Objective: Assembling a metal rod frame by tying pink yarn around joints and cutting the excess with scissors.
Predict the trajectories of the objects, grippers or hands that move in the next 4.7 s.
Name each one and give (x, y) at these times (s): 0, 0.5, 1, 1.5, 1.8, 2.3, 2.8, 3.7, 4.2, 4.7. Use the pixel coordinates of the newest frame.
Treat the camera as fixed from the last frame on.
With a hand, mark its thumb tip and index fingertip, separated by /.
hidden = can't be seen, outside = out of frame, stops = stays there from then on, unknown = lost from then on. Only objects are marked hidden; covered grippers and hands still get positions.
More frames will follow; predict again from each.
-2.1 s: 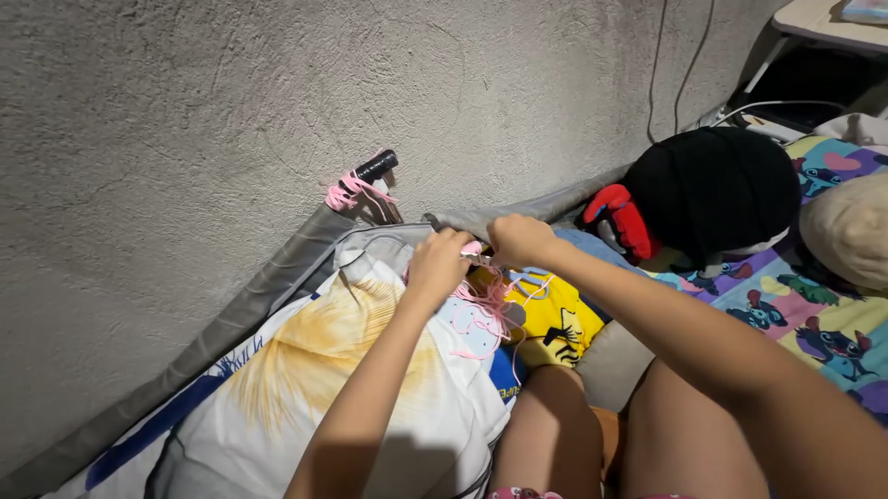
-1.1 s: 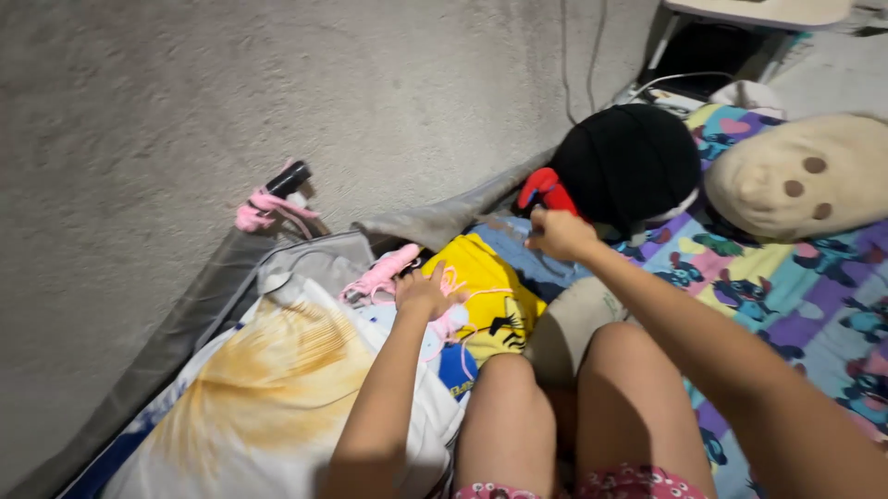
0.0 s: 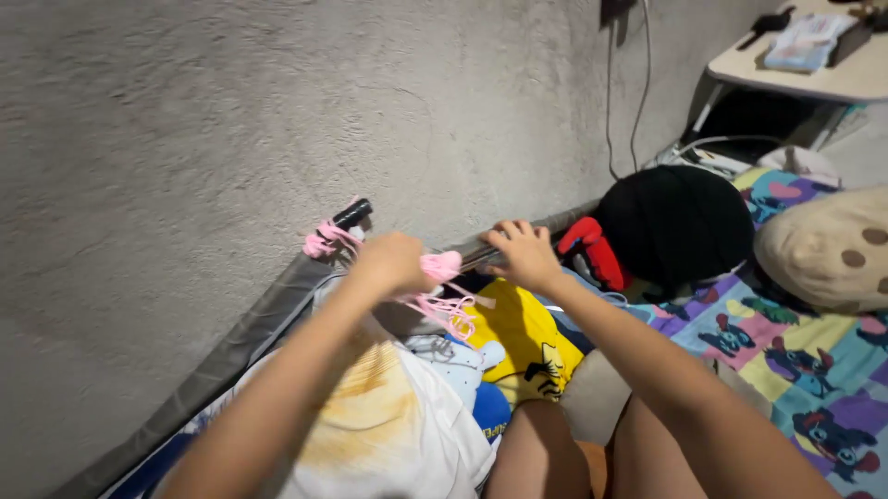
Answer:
taped bundle of metal rods: (475, 259) (344, 280) (312, 322) (282, 345) (300, 342) (277, 364) (372, 193) stops
red and black plush toy: (666, 231) (666, 231) (666, 231) (666, 231) (666, 231) (666, 231) (666, 231) (708, 258) (721, 261) (744, 283)
bunch of pink yarn: (441, 305) (179, 319) (226, 391) (203, 398) (259, 381) (215, 465) stops
gray fabric cover: (534, 229) (468, 257) (468, 257) (468, 257) (468, 257) (468, 257) (502, 262) (500, 308) (482, 319) (489, 324)
left hand: (431, 286)/(409, 268) (203, 287)/(195, 273) (230, 393)/(217, 361) (243, 340)/(237, 330) (265, 354)/(260, 341) (354, 329)/(326, 288) (478, 313)/(469, 272) (532, 324)/(508, 313) (539, 322)/(531, 308) (570, 329)/(557, 327)
right hand: (493, 271)/(485, 237) (389, 294)/(376, 253) (297, 365)/(276, 313) (295, 365)/(269, 339) (290, 351)/(288, 335) (418, 259)/(399, 257) (530, 283)/(508, 241) (613, 302)/(611, 294) (627, 341)/(621, 338) (630, 310)/(653, 296)

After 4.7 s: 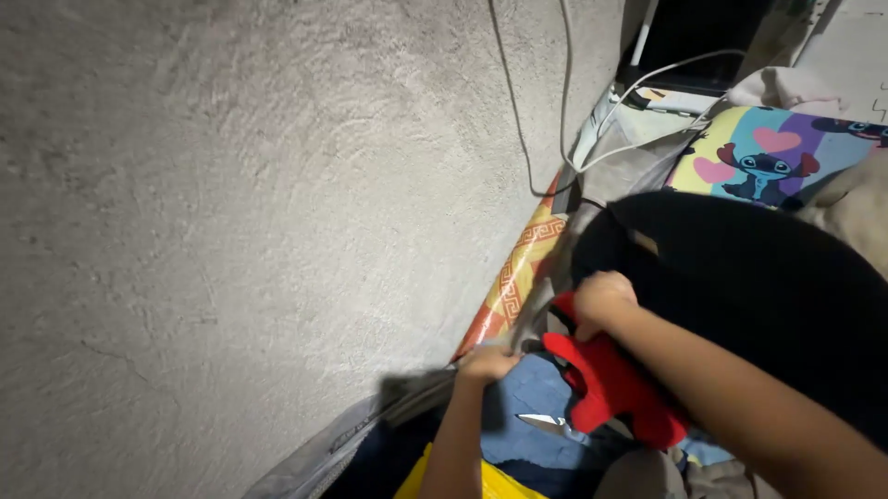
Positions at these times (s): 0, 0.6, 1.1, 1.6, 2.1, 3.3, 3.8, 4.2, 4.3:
taped bundle of metal rods: (189, 323) (189, 323) (189, 323) (189, 323) (189, 323) (189, 323) (189, 323) (174, 461) (188, 457)
blue-handled scissors: (558, 426) (558, 426) (561, 355) (546, 352) (532, 349) (390, 336) (229, 412) (178, 458) (200, 458)
red and black plush toy: (715, 326) (750, 289) (724, 273) stops
gray fabric cover: (430, 388) (495, 302) (481, 301) (451, 339) (372, 310) (372, 310) hidden hidden hidden
left hand: (526, 363)/(513, 358) (497, 319)/(492, 307) (471, 325)/(495, 312) (474, 346)/(469, 346) (418, 308)/(421, 297) (283, 432)/(288, 412) outside outside outside/(171, 489)
right hand: (586, 340)/(609, 312) (582, 317)/(577, 291) (515, 336)/(542, 311) (537, 373)/(541, 343) (450, 313)/(442, 293) (379, 333)/(377, 328) (192, 309)/(204, 301) (112, 494)/(122, 444) outside/(135, 472)

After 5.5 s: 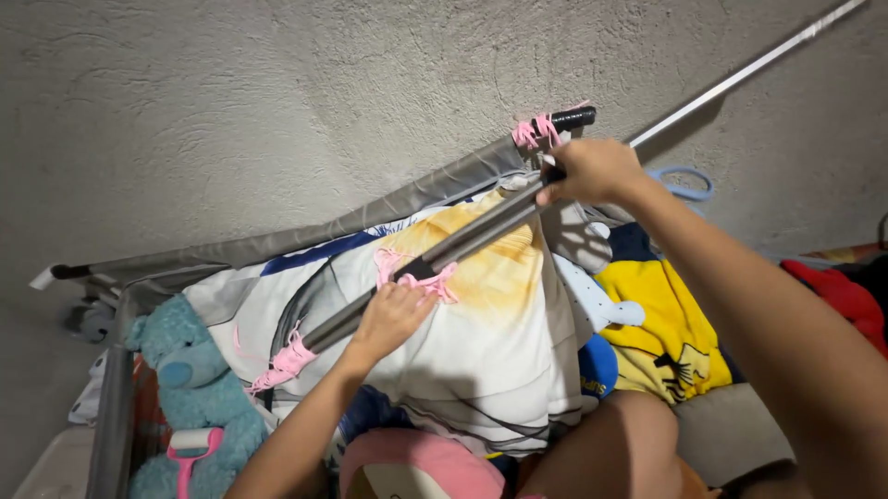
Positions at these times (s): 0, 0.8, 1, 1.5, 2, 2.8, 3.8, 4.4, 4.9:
taped bundle of metal rods: (534, 197) (480, 190) (481, 219) (490, 215) (502, 208) (498, 208) (476, 221) (466, 236) (482, 227)
blue-handled scissors: (673, 184) (596, 234) (558, 229) (466, 216) (456, 219) (478, 212) (553, 286) (524, 276) (594, 256)
bunch of pink yarn: (419, 280) (331, 297) (269, 345) (268, 342) (356, 251) (408, 236) (493, 216) (505, 218) (505, 217)
left hand: (421, 310)/(435, 295) (334, 290)/(322, 290) (242, 322)/(224, 330) (251, 297)/(248, 309) (384, 248)/(352, 219) (424, 233)/(405, 204) (511, 229)/(504, 192) (505, 243)/(504, 206) (510, 240)/(507, 205)
right hand: (539, 209)/(553, 182) (504, 188)/(520, 165) (488, 215)/(508, 199) (366, 253)/(382, 210) (385, 245)/(380, 207) (481, 231)/(489, 199) (525, 307)/(515, 314) (536, 252)/(492, 280) (609, 226)/(579, 277)

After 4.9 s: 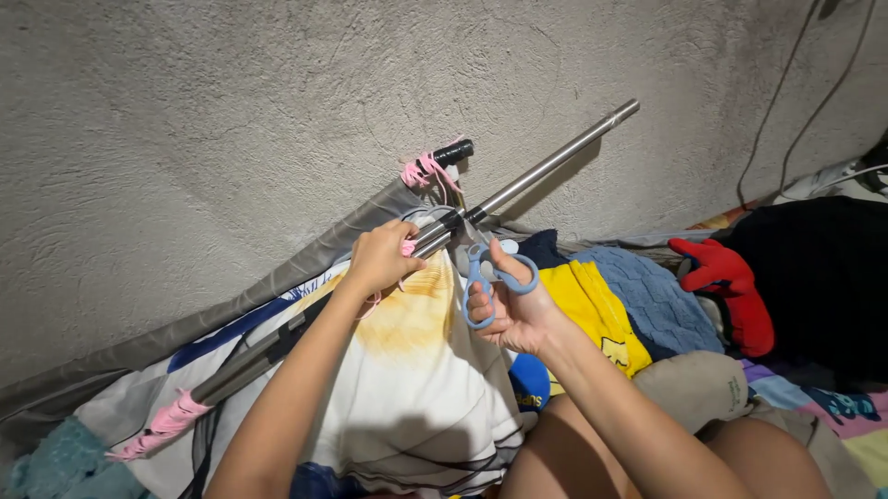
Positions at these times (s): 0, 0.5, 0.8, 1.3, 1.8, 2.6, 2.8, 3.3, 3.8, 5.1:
taped bundle of metal rods: (395, 261) (399, 257) (404, 254) (417, 261) (414, 263) (424, 263) (421, 265) (425, 267) (427, 265) (423, 273)
blue-handled scissors: (486, 269) (522, 290) (550, 243) (513, 225) (509, 229) (518, 233) (514, 237) (513, 244) (518, 234) hidden
bunch of pink yarn: (407, 249) (399, 246) (418, 240) (396, 254) (375, 268) (438, 220) (418, 241) (418, 253) (449, 229) (438, 247)
left hand: (424, 267)/(415, 235) (425, 262)/(413, 229) (444, 250)/(433, 212) (444, 244)/(450, 231) (429, 221)/(434, 215) (455, 212)/(444, 213) (449, 210)/(438, 218) (464, 237)/(475, 239) (462, 232)/(465, 237) (441, 212)/(440, 219)
right hand: (499, 238)/(484, 289) (534, 267)/(521, 311) (503, 239)/(500, 264) (475, 216)/(474, 221) (473, 223)/(468, 225) (475, 225)/(472, 222) (473, 234)/(470, 225) (468, 261)/(462, 235) (471, 250)/(481, 241) (458, 259)/(465, 258)

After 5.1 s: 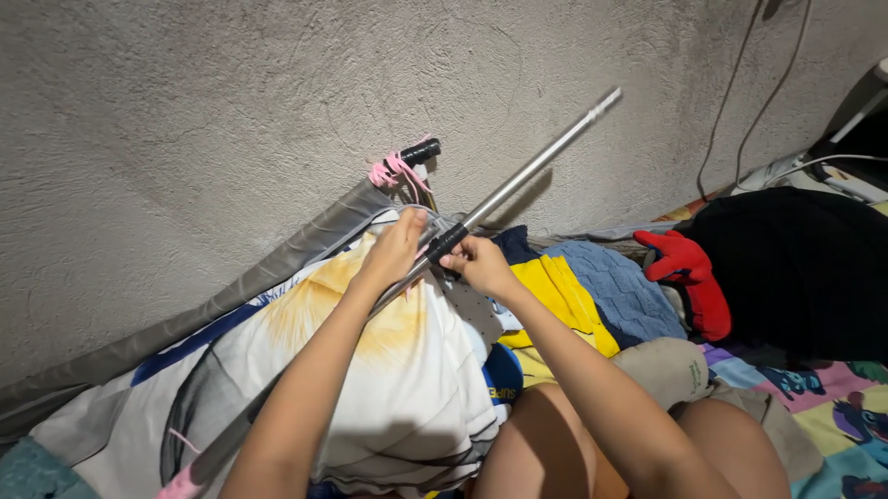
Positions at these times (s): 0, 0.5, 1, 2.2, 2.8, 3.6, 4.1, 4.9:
taped bundle of metal rods: (405, 277) (425, 265) (436, 283) (408, 267) (415, 278) (400, 300) (313, 288) (381, 309)
bunch of pink yarn: (420, 249) (387, 266) (351, 284) (351, 284) (351, 284) (351, 284) (321, 267) (321, 289)
left hand: (422, 213)/(420, 220) (445, 289)/(437, 272) (444, 303)/(431, 274) (407, 259)/(406, 250) (403, 268)/(401, 254) (430, 281)/(423, 258) (373, 275)/(378, 263) (368, 292)/(372, 287)
right hand: (441, 260)/(448, 260) (476, 244)/(476, 249) (487, 277)/(495, 278) (450, 259)/(453, 276) (452, 280)/(458, 298) (457, 282)/(467, 227) (416, 281)/(419, 278) (430, 333)/(444, 331)

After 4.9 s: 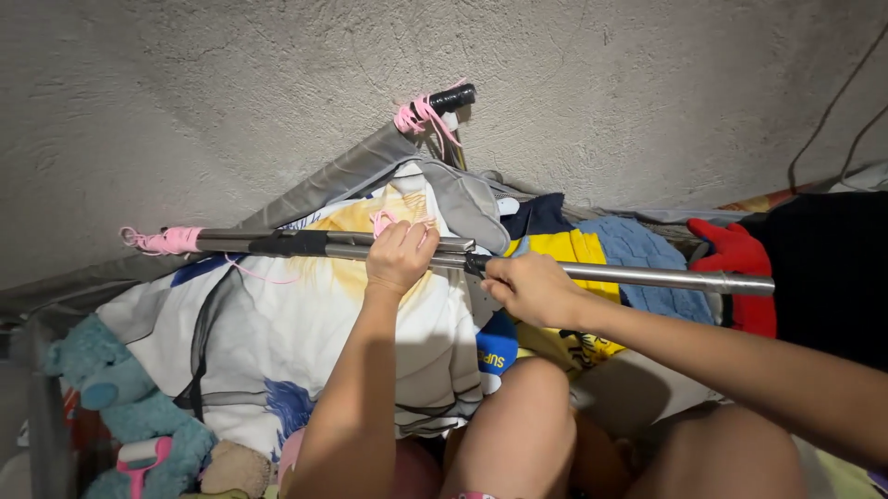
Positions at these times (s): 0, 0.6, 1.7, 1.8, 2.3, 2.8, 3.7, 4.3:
taped bundle of metal rods: (437, 254) (447, 261) (462, 235) (465, 237) (459, 241) (457, 245) (434, 254) (449, 266)
bunch of pink yarn: (384, 223) (402, 227) hidden hidden (404, 234) stops
left hand: (426, 235)/(432, 230) (429, 239)/(435, 237) (470, 252)/(471, 231) (471, 251)/(476, 233) (473, 251)/(462, 218) (472, 256)/(459, 226) (459, 265)/(456, 242) (472, 276)/(462, 248)
right hand: (484, 286)/(498, 287) (539, 298)/(548, 295) (538, 252)/(530, 238) (519, 229)/(527, 188) (515, 238)/(507, 244) (545, 182)/(535, 177) (513, 257)/(525, 255) (508, 275)/(513, 278)

